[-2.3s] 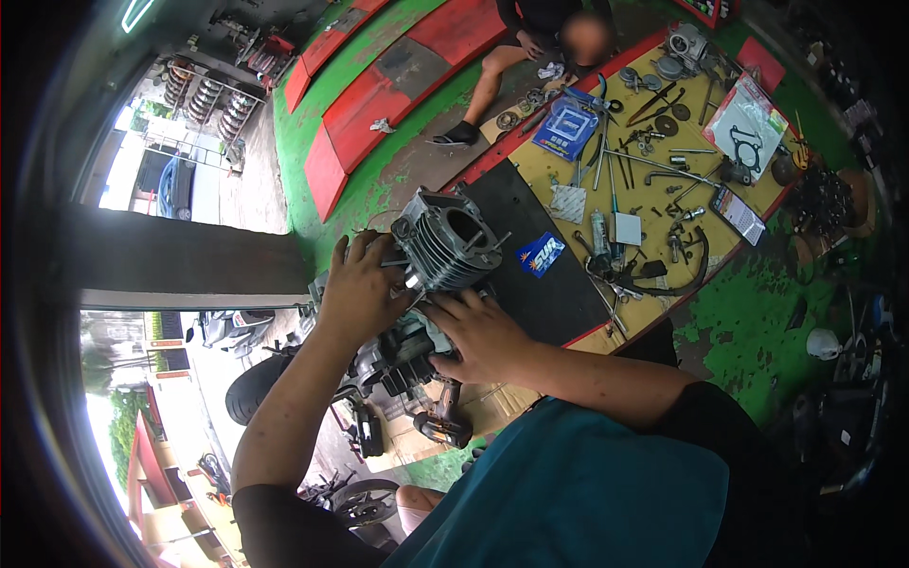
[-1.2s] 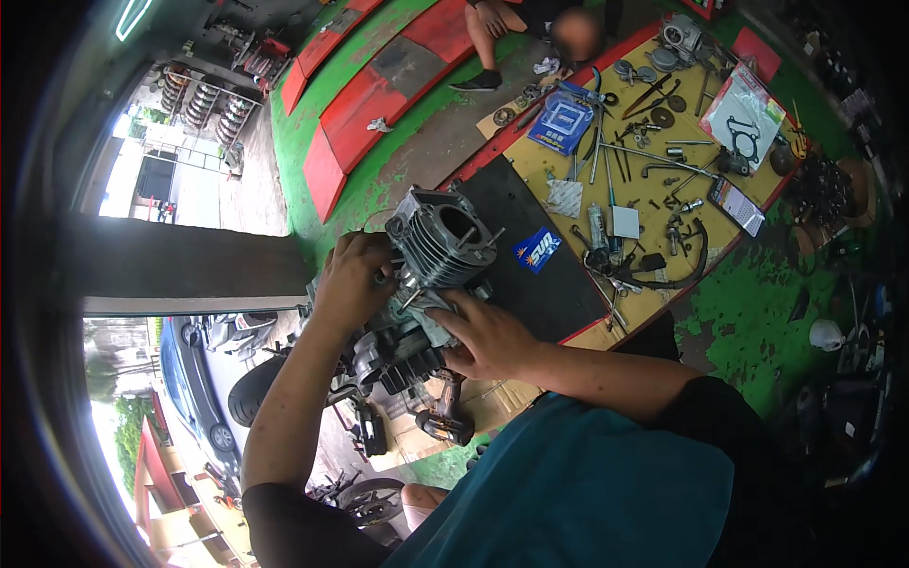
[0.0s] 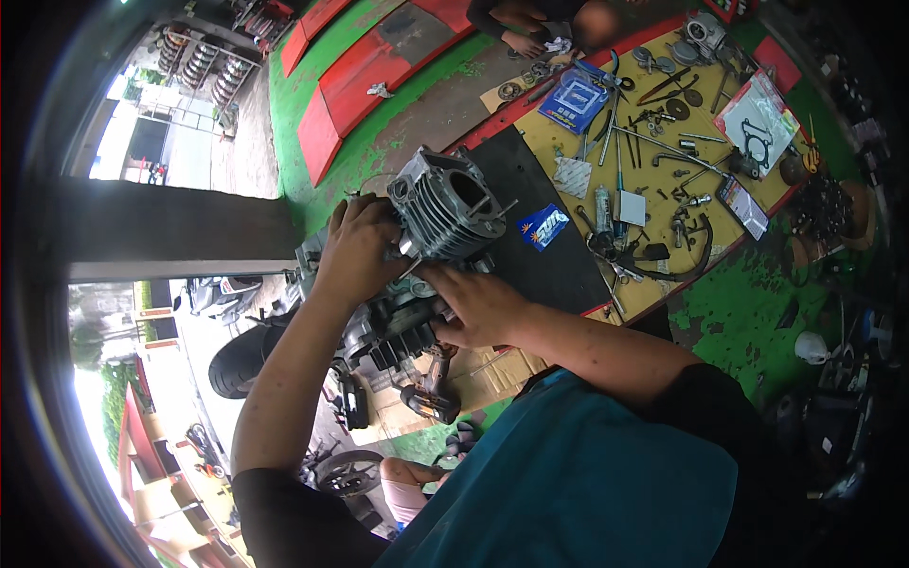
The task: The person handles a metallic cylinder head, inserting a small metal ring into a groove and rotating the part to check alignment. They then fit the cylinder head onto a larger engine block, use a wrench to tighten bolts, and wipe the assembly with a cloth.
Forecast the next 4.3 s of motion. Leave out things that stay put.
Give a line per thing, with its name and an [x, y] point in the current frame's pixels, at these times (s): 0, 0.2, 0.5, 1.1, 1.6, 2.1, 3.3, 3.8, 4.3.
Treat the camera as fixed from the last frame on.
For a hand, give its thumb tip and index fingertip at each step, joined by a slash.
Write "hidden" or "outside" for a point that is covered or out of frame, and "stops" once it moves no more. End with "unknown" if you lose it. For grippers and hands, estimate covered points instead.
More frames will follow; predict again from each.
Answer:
left hand: [401, 261]/[394, 239] [403, 258]/[396, 240] [396, 278]/[388, 231] [401, 289]/[360, 211] [560, 346]/[542, 338] [578, 296]/[568, 290] [407, 337]/[406, 320] [522, 363]/[519, 353] [513, 366]/[509, 356]
right hand: [439, 325]/[420, 265] [464, 332]/[447, 279] [606, 322]/[600, 290] [724, 227]/[722, 223] [717, 227]/[713, 223] [705, 215]/[698, 212] [731, 130]/[729, 124] [728, 115]/[729, 107] [721, 116]/[719, 105]

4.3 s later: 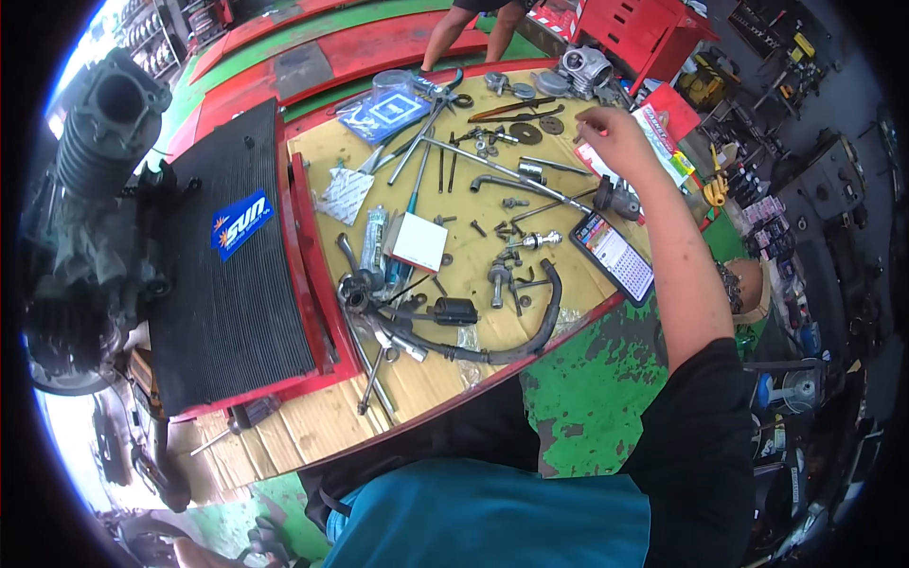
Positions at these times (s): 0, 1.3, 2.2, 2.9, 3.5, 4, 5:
small metal ring clip: hidden hidden hidden [543, 127] [476, 138] [451, 173] [145, 346]
left hand: [246, 461]/[240, 446] [118, 480]/[110, 466] [134, 490]/[126, 476] [151, 462]/[144, 452] [148, 434]/[154, 431] [165, 433]/[159, 434] [135, 386]/[124, 361]

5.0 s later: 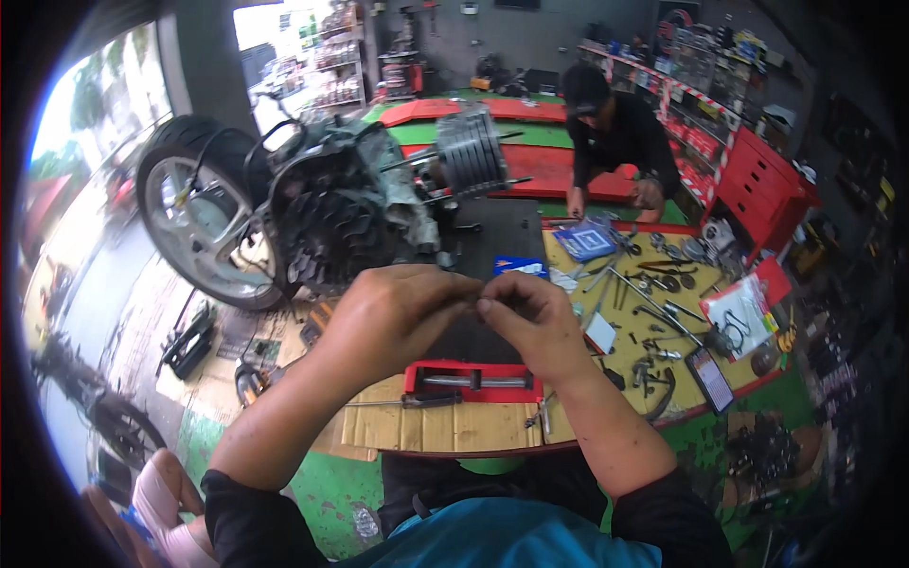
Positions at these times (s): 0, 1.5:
small metal ring clip: [480, 294] [355, 107]
left hand: [453, 311]/[463, 292] [331, 109]/[345, 100]
right hand: [476, 309]/[474, 305] [623, 216]/[618, 207]

